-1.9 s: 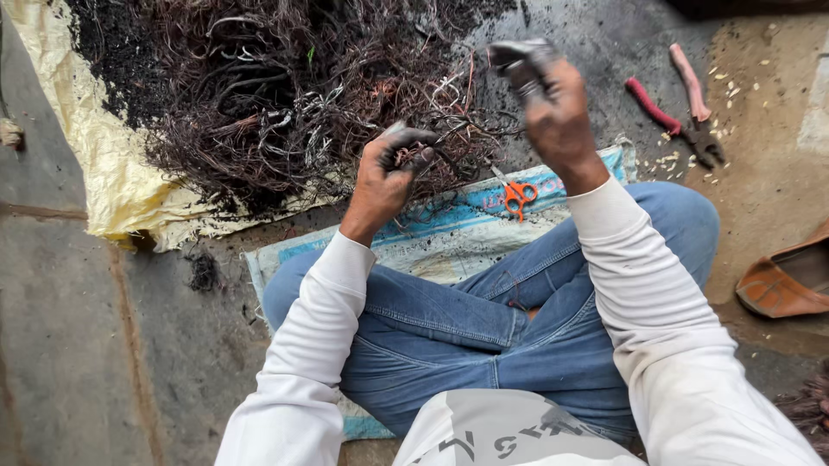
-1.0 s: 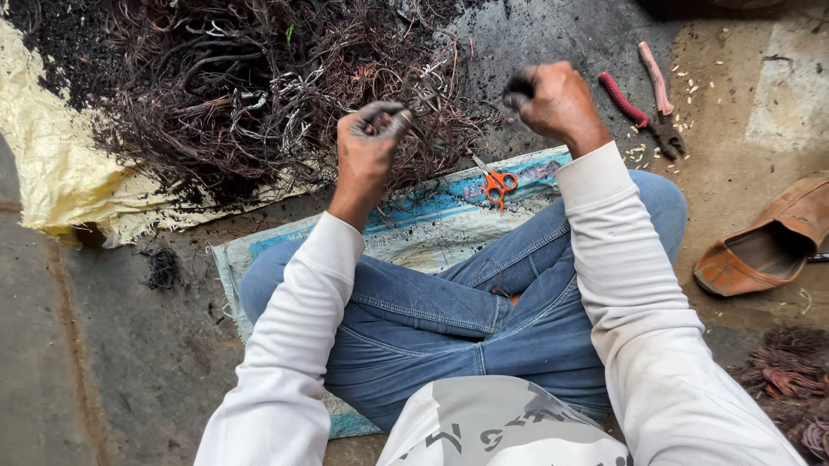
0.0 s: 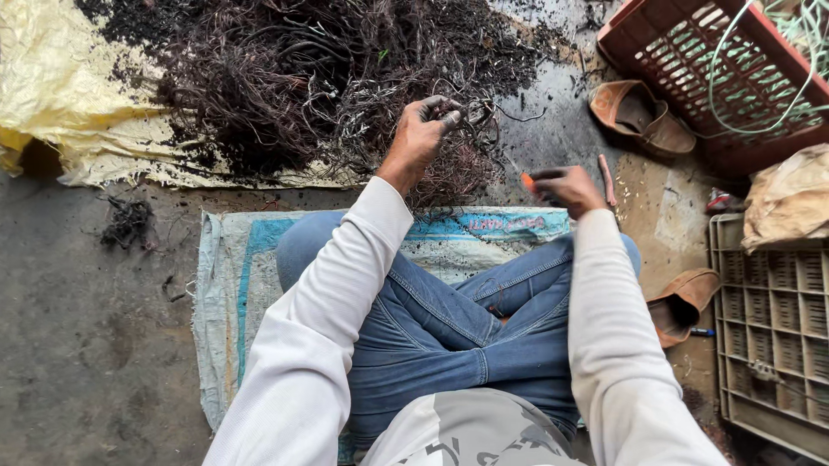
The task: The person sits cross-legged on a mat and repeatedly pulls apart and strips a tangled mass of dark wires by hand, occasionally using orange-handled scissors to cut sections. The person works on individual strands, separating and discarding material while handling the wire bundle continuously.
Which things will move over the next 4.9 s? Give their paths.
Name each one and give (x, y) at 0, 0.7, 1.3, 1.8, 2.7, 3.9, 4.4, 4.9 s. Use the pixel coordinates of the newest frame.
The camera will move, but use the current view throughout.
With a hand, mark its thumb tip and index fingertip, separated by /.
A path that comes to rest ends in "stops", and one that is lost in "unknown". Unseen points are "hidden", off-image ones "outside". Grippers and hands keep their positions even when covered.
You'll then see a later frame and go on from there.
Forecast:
orange-handled scissors: (528, 183) (498, 179) (511, 167) (507, 171) (512, 164) (527, 177) (527, 177) (538, 165)
small bunch of thin dark copper wire: (466, 111) (476, 111) (477, 123) (477, 124) (510, 121) (511, 140) (507, 143) (496, 143)
left hand: (460, 114)/(457, 107) (460, 113)/(443, 103) (461, 122)/(441, 106) (463, 126)/(457, 125) (486, 140)/(488, 129) (498, 153)/(493, 145) (498, 152)/(493, 152) (495, 146)/(490, 151)
right hand: (533, 187)/(529, 181) (494, 190)/(486, 167) (506, 182)/(481, 176) (495, 188)/(478, 180) (507, 180)/(482, 174) (527, 191)/(503, 183) (530, 194)/(502, 181) (534, 180)/(516, 171)

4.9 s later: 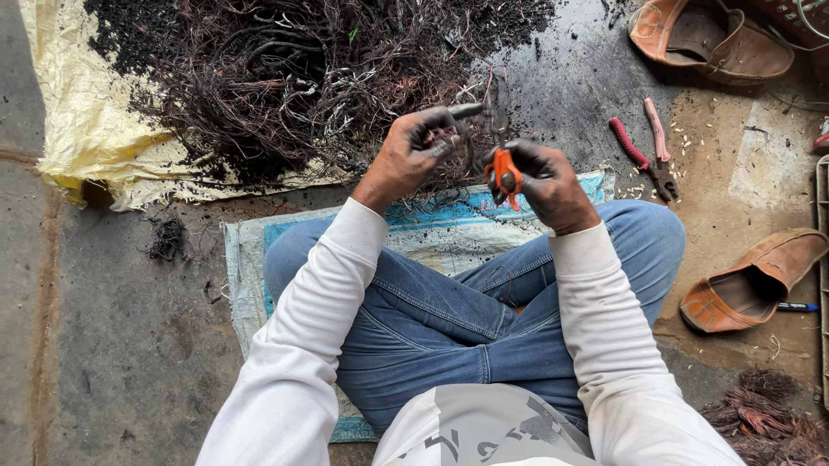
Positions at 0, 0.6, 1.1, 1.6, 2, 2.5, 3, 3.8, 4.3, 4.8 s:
orange-handled scissors: (501, 159) (558, 128) (543, 152) (537, 159) stops
small bunch of thin dark copper wire: (461, 133) (428, 133) (402, 117) (395, 116) (411, 100) (415, 91) (438, 100) (443, 101) (413, 102) (422, 102)
left hand: (460, 137)/(457, 143) (431, 110)/(431, 115) (389, 83)/(406, 109) (387, 90)/(388, 95) (400, 83)/(407, 64) (407, 66)/(425, 59) (435, 111)/(445, 80) (411, 81)/(426, 66) (404, 75)/(409, 52) (407, 76)/(412, 63)
right hand: (504, 174)/(491, 161) (552, 139)/(560, 122) (541, 170)/(562, 158) (535, 160)/(551, 146) (508, 131)/(518, 114) (451, 150)/(453, 137) (545, 95)/(538, 92) (453, 113)/(460, 78) (429, 117)/(408, 71) (450, 119)/(428, 96)

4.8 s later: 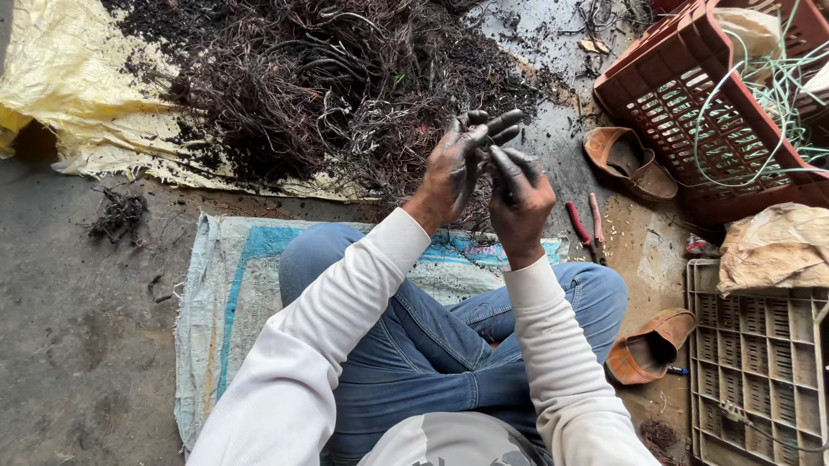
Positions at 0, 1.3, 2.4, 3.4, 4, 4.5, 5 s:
small bunch of thin dark copper wire: (484, 151) (513, 166) (611, 171) hidden hidden hidden hidden
bunch of thick black and grey wires: hidden hidden hidden hidden (513, 122) (456, 85) (435, 73)
left hand: (479, 129)/(484, 120) (500, 143)/(506, 121) (477, 154)/(488, 129) (421, 147)/(421, 134) (498, 131)/(509, 127) (444, 80)/(447, 88) (405, 61)/(373, 55)
right hand: (501, 171)/(496, 148) (516, 176)/(517, 172) (635, 160)/(638, 160) (538, 181)/(538, 176) (532, 97)/(532, 90) (533, 97)/(519, 99) (512, 116)/(501, 113)

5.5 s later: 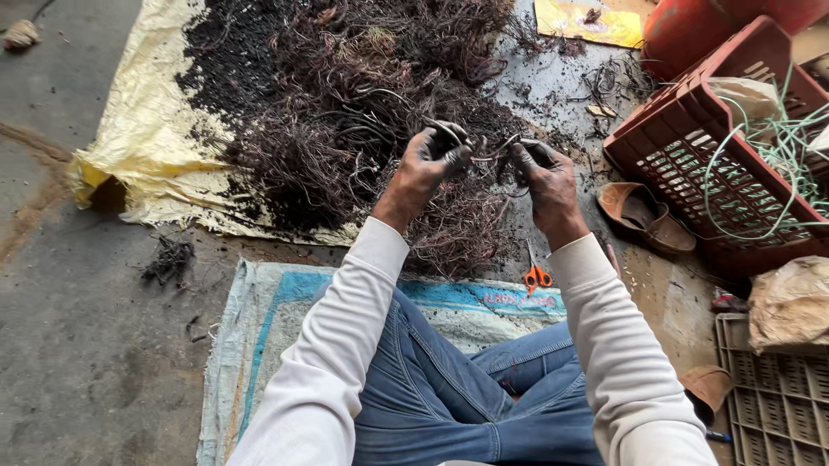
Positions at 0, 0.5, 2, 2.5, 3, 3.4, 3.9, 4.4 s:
bunch of thick black and grey wires: (466, 145) (466, 141) (426, 138) (371, 127) (367, 124) (382, 127) (380, 114) (454, 133)
left hand: (463, 156)/(461, 150) (439, 154)/(438, 139) (416, 141)/(410, 137) (365, 117)/(358, 124) (345, 109)/(324, 111) (369, 117)/(357, 106) (382, 118)/(358, 113) (448, 144)/(456, 120)
right hand: (517, 146)/(512, 144) (511, 157)/(513, 139) (494, 162)/(491, 155) (559, 158)/(560, 154) (608, 170)/(596, 169) (595, 175)/(582, 174) (557, 181)/(570, 171) (472, 157)/(475, 152)

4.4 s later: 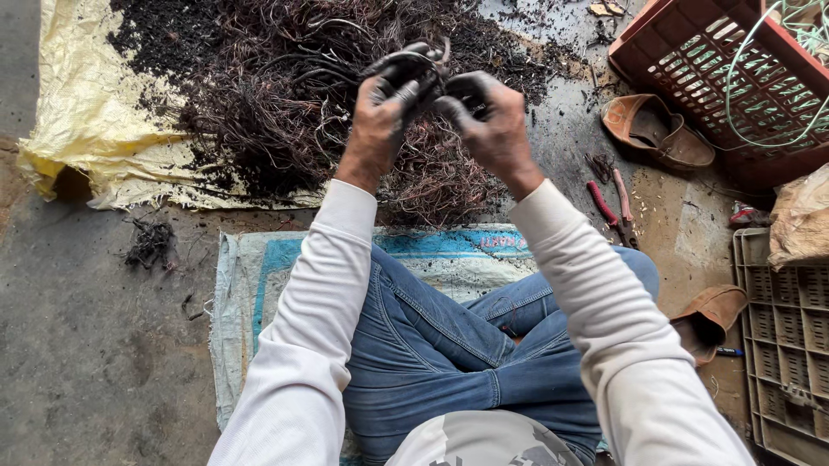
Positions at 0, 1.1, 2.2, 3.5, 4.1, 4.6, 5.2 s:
bunch of thick black and grey wires: (421, 71) (528, 50) (454, 111) (426, 98) (431, 106) (403, 81) (389, 75)
left hand: (415, 86)/(422, 56) (416, 92)/(421, 92) (463, 134)/(463, 84) (440, 105)/(430, 102) (449, 115)/(443, 117) (415, 80)/(418, 80) (397, 74)/(403, 58)
right hand: (446, 98)/(449, 91) (559, 43)/(553, 49) (472, 108)/(468, 112) (471, 129)/(475, 115) (467, 126)/(461, 131) (491, 111)/(485, 110) (517, 54)/(519, 51)

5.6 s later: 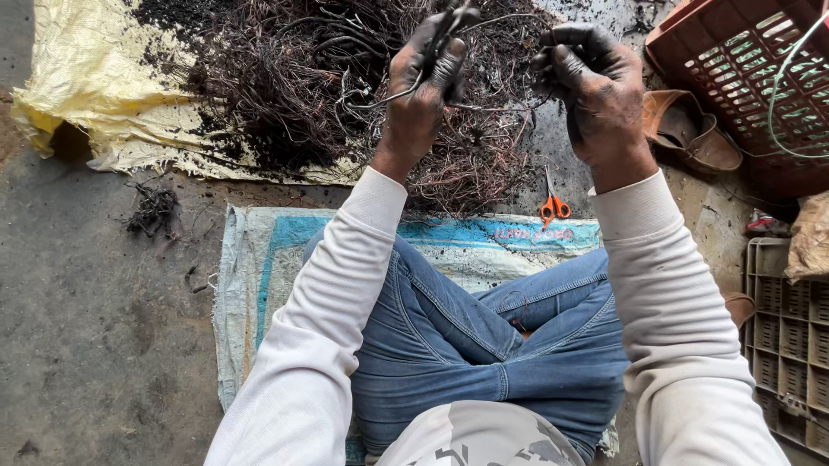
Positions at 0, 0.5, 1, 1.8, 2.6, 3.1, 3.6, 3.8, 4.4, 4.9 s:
bunch of thick black and grey wires: (435, 49) (433, 44) (443, 51) (444, 59) (474, 93) (494, 81) (497, 82) (499, 83) (489, 79) (479, 79)
left hand: (454, 49)/(465, 23) (453, 50)/(447, 40) (464, 66)/(462, 59) (462, 71)/(472, 61) (482, 103)/(482, 95) (477, 94)/(481, 91) (480, 91)/(487, 86) (480, 89)/(487, 76) (466, 86)/(476, 90) (465, 89)/(470, 91)
right hand: (559, 48)/(550, 36) (554, 70)/(550, 60) (559, 78)/(559, 68) (558, 85)/(557, 82) (494, 102)/(487, 96) (507, 92)/(509, 73) (501, 93)/(497, 89) (501, 88)/(491, 89) (539, 82)/(530, 86) (505, 105)/(499, 101)

